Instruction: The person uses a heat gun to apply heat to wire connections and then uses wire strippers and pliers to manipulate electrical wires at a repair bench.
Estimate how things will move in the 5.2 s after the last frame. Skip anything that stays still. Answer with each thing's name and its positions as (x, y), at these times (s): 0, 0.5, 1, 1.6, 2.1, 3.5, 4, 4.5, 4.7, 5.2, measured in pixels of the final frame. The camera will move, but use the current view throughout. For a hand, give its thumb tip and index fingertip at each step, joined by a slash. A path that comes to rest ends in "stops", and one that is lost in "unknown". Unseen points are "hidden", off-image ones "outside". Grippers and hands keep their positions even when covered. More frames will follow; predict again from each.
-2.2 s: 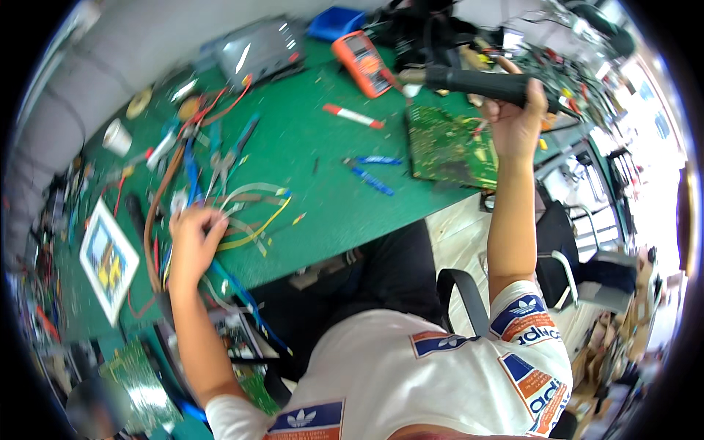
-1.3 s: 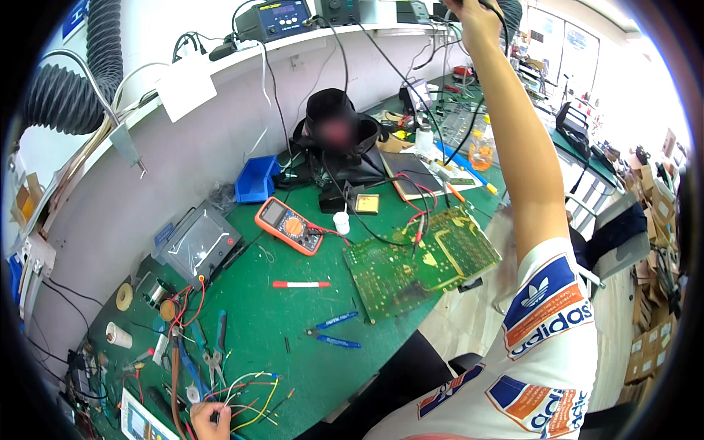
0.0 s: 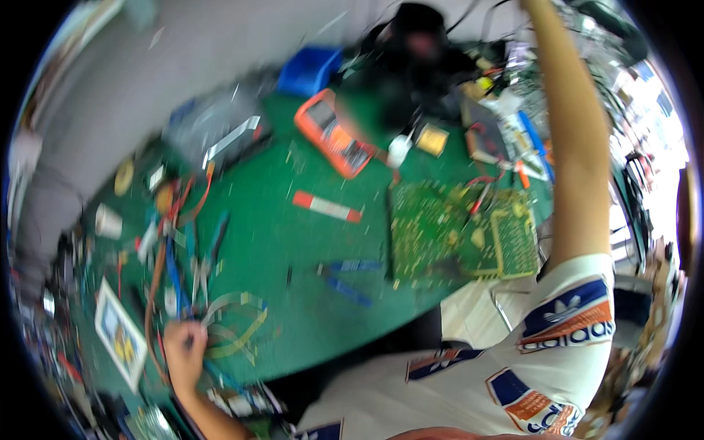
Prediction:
multicolored wire harness with black sleeve: (215, 330) (210, 341) (197, 351) (201, 342) (198, 348) (198, 348) (201, 341) stops
short black wire with yellow label and red tip: (257, 346) (257, 346) (251, 349) (263, 348) (283, 338) (290, 312) stops
left hand: (201, 337)/(198, 339) (206, 342)/(202, 333) (226, 358)/(223, 352) (230, 349)/(227, 346) (214, 364)/(206, 354) (210, 356)/(206, 344) (219, 343)/(217, 335) (219, 350)/(216, 340) (221, 350)/(218, 347) (229, 358)/(226, 354)
right hand: outside (451, 258)/(445, 248) (282, 341)/(273, 338) (293, 338)/(287, 336) (313, 327)/(309, 323) (319, 308)/(320, 303) stops

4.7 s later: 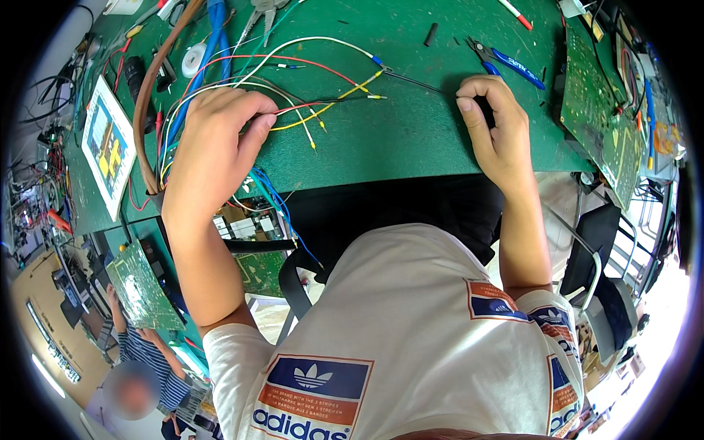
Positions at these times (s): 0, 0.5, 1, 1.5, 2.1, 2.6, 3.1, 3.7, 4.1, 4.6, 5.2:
multicolored wire harness with black sleeve: (236, 99) (241, 99) (235, 115) (236, 129) (246, 124) stops
short black wire with yellow label and red tip: (427, 86) (426, 85) (428, 85) (348, 167) (336, 153) (340, 151) (343, 152) (343, 154) (343, 154) (340, 152) (338, 152)
left hand: (270, 118)/(267, 112) (276, 138)/(276, 127) (280, 150)/(289, 133) (299, 178)/(291, 160) (283, 164)/(280, 153) (286, 161)/(288, 149) (288, 160)/(292, 148) (288, 163)/(291, 149) (288, 160)/(292, 148) (286, 157)/(287, 148) (284, 158)/(283, 147)
right hand: (460, 99)/(464, 94) (460, 99)/(464, 94) (460, 99)/(465, 93) (388, 172)/(385, 156) (396, 174)/(401, 146) (394, 167)/(397, 156) (397, 163)/(397, 153) (398, 170)/(395, 156) (406, 176)/(404, 153) stops

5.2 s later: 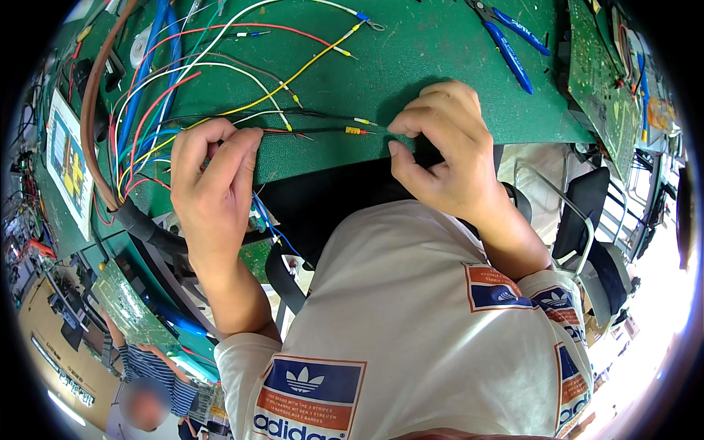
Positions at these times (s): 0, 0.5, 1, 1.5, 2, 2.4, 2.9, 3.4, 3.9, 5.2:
multicolored wire harness with black sleeve: (202, 109) (204, 110) (202, 112) (203, 110) (203, 109) (201, 110) (188, 121) (177, 121) (177, 111) (146, 131)
short black wire with yellow label and red tip: (317, 130) (319, 130) (319, 131) (320, 130) (321, 128) (317, 128) (305, 130) (305, 140) (426, 16) (415, 22)
left hand: (254, 144)/(251, 132) (253, 143)/(251, 133) (271, 149)/(268, 138) (290, 142)/(288, 131) (290, 141)/(291, 127) (282, 140)/(283, 127) (190, 174)/(181, 157) (186, 134)/(180, 111) (193, 118)/(185, 109) (187, 97)/(173, 92)
right hand: (402, 147)/(400, 132) (380, 145)/(376, 134) (373, 137)/(371, 131) (371, 137)/(369, 128) (372, 136)/(370, 127) (371, 134)/(368, 128) (372, 135)/(369, 129) (368, 133)/(364, 125) (478, 60)/(480, 55) (170, 50)/(174, 49)

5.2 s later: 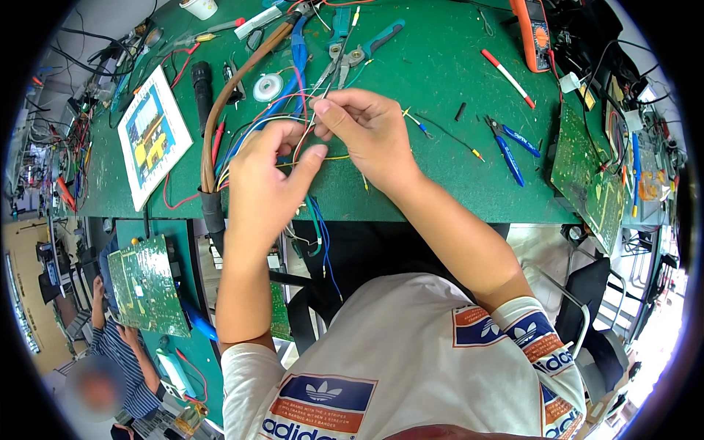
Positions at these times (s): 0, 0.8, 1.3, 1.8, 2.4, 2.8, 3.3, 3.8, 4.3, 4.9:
multicolored wire harness with black sleeve: (275, 148) (277, 145) (273, 147) (267, 151) (282, 141) stops
left hand: (313, 142)/(304, 134) (283, 129)/(288, 124) (273, 150)/(266, 147) (228, 151)/(229, 144) (239, 157)/(243, 147) (301, 126)/(297, 99) (315, 107)/(313, 105) (325, 112)/(324, 104) (332, 112)/(327, 99) (339, 98)/(331, 91)
right hand: (316, 107)/(311, 106) (327, 99)/(316, 106) (334, 95)/(324, 102) (336, 94)/(326, 101) (323, 100)/(314, 101) (328, 101)/(316, 103) (329, 104)/(321, 102) (338, 97)/(330, 99) (344, 93)/(340, 94) (346, 97)/(344, 95)

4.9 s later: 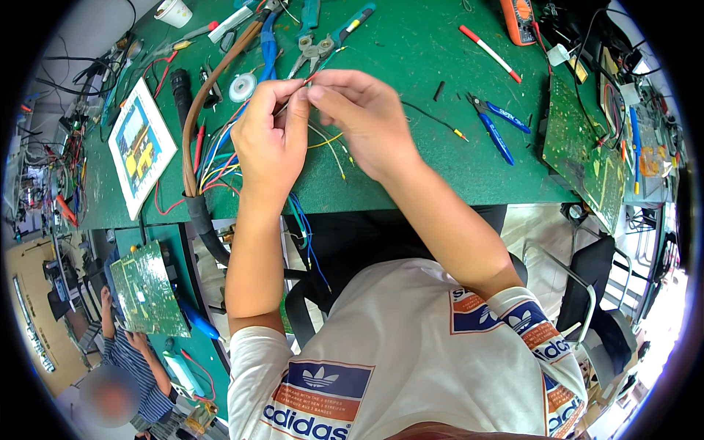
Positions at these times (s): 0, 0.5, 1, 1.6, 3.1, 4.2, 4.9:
multicolored wire harness with black sleeve: (257, 137) (263, 141) (272, 132) (278, 135) (289, 145) stops
short black wire with yellow label and red tip: (432, 117) (430, 115) (432, 55) (364, 124) (373, 150) (373, 156) (373, 156)
left hand: (305, 91)/(298, 86) (308, 94)/(303, 92) (324, 116)/(321, 112) (326, 147)/(329, 135) (333, 158)/(335, 150) stops
right hand: (310, 89)/(310, 87) (455, 127)/(455, 118) (468, 69)/(457, 59) (400, 128)/(406, 126) (407, 161)/(407, 154) (418, 174)/(402, 161) (423, 173)/(403, 158)

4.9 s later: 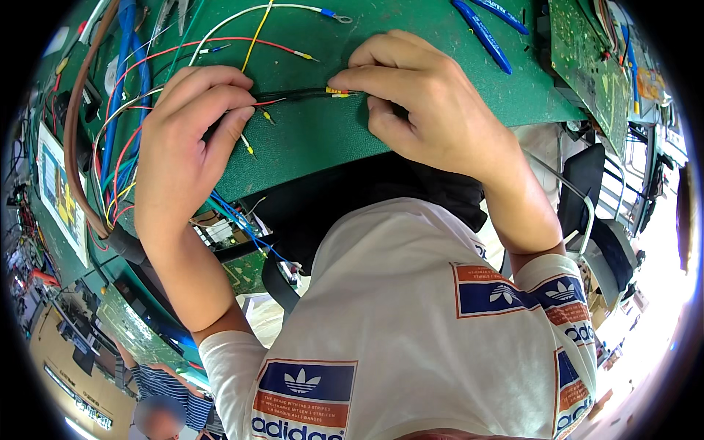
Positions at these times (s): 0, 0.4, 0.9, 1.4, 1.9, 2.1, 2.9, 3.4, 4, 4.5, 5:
multicolored wire harness with black sleeve: (173, 123) (170, 126) (170, 127) (176, 117) (178, 113) (171, 117) (163, 131) (157, 138) (158, 141) (163, 138) (171, 132)
short black wire with yellow label and red tip: (299, 91) (300, 91) (301, 94) (297, 92) (298, 91) (299, 90) (281, 90) (301, 90) (304, 88) (303, 86) hidden
left hand: (241, 112)/(242, 97) (244, 111)/(245, 98) (246, 111)/(245, 102) (240, 112)/(240, 102) (242, 113)/(242, 100) (242, 114)/(243, 100) (251, 111)/(247, 100) (254, 108)/(250, 97) (251, 104)/(251, 95) (259, 94)/(253, 88) (266, 93)/(263, 81)
right hand: (382, 99)/(344, 83) (356, 100)/(346, 88) (357, 101)/(341, 86) (356, 104)/(343, 91) (367, 108)/(344, 91) (357, 109)/(343, 89) (310, 87)/(297, 80) (287, 75)/(293, 70) (283, 71)/(297, 62) (297, 72)/(294, 56) (288, 67)/(298, 55)

